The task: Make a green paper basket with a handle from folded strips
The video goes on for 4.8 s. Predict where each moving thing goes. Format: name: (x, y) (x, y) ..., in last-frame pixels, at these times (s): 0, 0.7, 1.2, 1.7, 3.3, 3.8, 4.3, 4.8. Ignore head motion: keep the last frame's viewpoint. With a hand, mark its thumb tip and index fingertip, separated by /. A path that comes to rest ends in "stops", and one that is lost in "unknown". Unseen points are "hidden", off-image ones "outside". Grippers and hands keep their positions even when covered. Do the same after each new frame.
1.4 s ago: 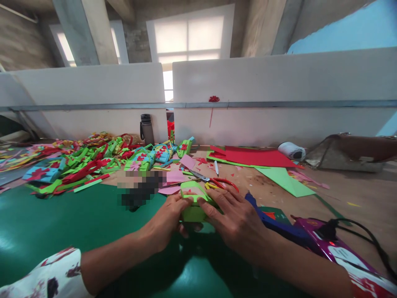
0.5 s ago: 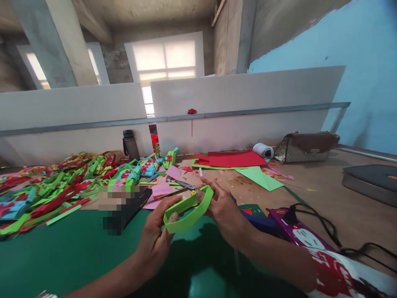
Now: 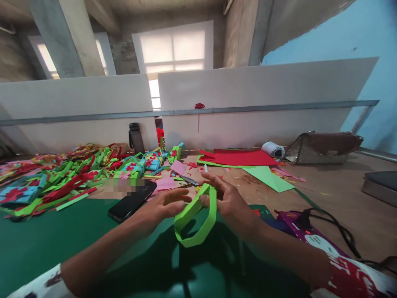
green paper basket with handle: (195, 210) (196, 205) (194, 208) (187, 213) (167, 224) (169, 229) (171, 231) (173, 227)
left hand: (186, 207)/(195, 193) (195, 221)/(198, 191) (198, 224)/(201, 195) (192, 236)/(196, 213) (167, 221)/(186, 236) unknown
right hand: (197, 196)/(199, 174) (198, 212)/(198, 180) (195, 216)/(195, 178) (196, 219)/(195, 196) (197, 223)/(193, 217) (194, 240)/(187, 224) (193, 245)/(188, 226) (202, 228)/(199, 232)

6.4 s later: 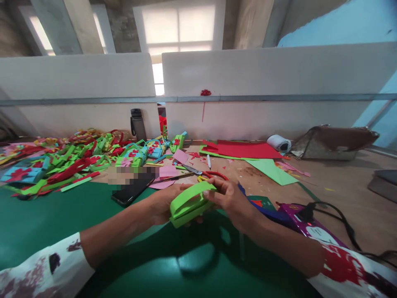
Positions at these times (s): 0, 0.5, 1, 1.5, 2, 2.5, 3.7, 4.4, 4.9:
green paper basket with handle: (192, 205) (210, 181) (208, 185) (206, 185) (204, 187) (203, 190) (203, 190) (200, 192) (203, 188)
left hand: (203, 192)/(209, 195) (190, 191)/(202, 177) (191, 201)/(206, 193) (188, 191)/(202, 195) (189, 190)/(202, 197) (189, 185)/(202, 202) (187, 191)/(199, 198) (188, 187)/(198, 201) (188, 194)/(197, 197)
right hand: (201, 190)/(201, 188) (218, 169)/(213, 171) (217, 174)/(213, 176) (216, 174)/(211, 174) (214, 177)/(212, 179) (213, 179)/(210, 178) (212, 178)/(206, 176) (209, 181)/(207, 179) (212, 175)/(208, 175)

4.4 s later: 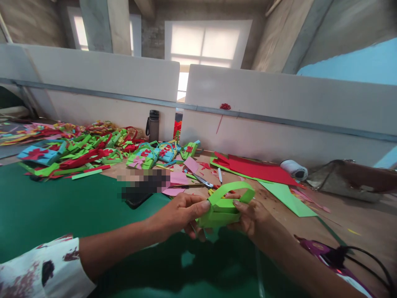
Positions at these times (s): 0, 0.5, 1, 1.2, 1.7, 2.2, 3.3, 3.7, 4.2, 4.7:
green paper basket with handle: (221, 210) (224, 206) (225, 205) (224, 204) (220, 200) (217, 206) stops
left hand: (215, 204)/(219, 220) (213, 211)/(217, 215) (210, 213)/(218, 210) (210, 214)/(219, 209) (211, 224)/(213, 185) (220, 228)/(217, 191) (218, 221)/(213, 193) (220, 222)/(214, 195) (219, 220)/(213, 192) (222, 224)/(215, 197)

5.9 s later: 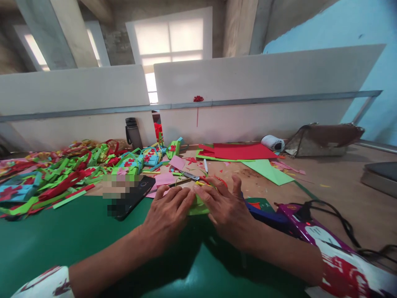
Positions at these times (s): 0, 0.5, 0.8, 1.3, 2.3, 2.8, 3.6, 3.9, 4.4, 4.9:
green paper basket with handle: (197, 204) (196, 202) (196, 203) (180, 183) (185, 185) stops
left hand: (186, 209)/(197, 194) (181, 211)/(192, 195) (181, 212)/(192, 196) (166, 193)/(176, 180) (170, 192)/(180, 177) (159, 167)/(162, 164) (166, 162)/(171, 157) (173, 166)/(175, 164) (168, 164)/(167, 167) (171, 169)/(176, 171)
right hand: (209, 205)/(194, 188) (210, 207)/(194, 185) (213, 207)/(193, 187) (206, 203)/(198, 180) (220, 208)/(214, 198) (222, 206)/(214, 198) (218, 205)/(210, 200) (219, 205)/(211, 200) (214, 215)/(212, 205) (233, 219)/(235, 217)

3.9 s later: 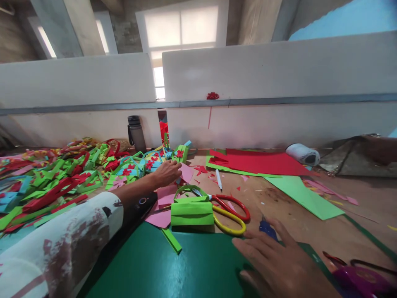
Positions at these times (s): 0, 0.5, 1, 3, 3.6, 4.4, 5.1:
wide red paper strip: hidden hidden hidden (207, 145) (206, 141) (216, 260) outside
left hand: (178, 177)/(180, 174) (171, 175)/(170, 178) (175, 183)/(181, 185) (192, 138)/(191, 137) (193, 126)/(189, 130) (181, 198)/(176, 186) outside
right hand: (246, 264)/(231, 250) (236, 276)/(232, 256) outside unknown

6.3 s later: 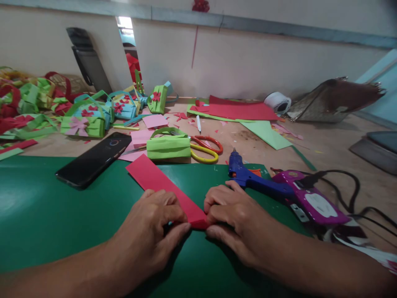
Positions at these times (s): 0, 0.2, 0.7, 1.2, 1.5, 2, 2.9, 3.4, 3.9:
left hand: (187, 221)/(181, 235) (186, 215)/(181, 231) (187, 212)/(181, 227) (185, 212)/(180, 226) (185, 212)/(180, 227) (187, 211)/(181, 226) (186, 211)/(181, 223) (185, 209)/(180, 223) (191, 211)/(191, 219)
right hand: (208, 224)/(217, 233) (209, 220)/(215, 230) (209, 213)/(212, 226) (214, 220)/(216, 224) (226, 228)/(223, 232) (216, 243)/(211, 226) (208, 254)/(208, 222) (206, 256)/(206, 220) (208, 254)/(210, 225)

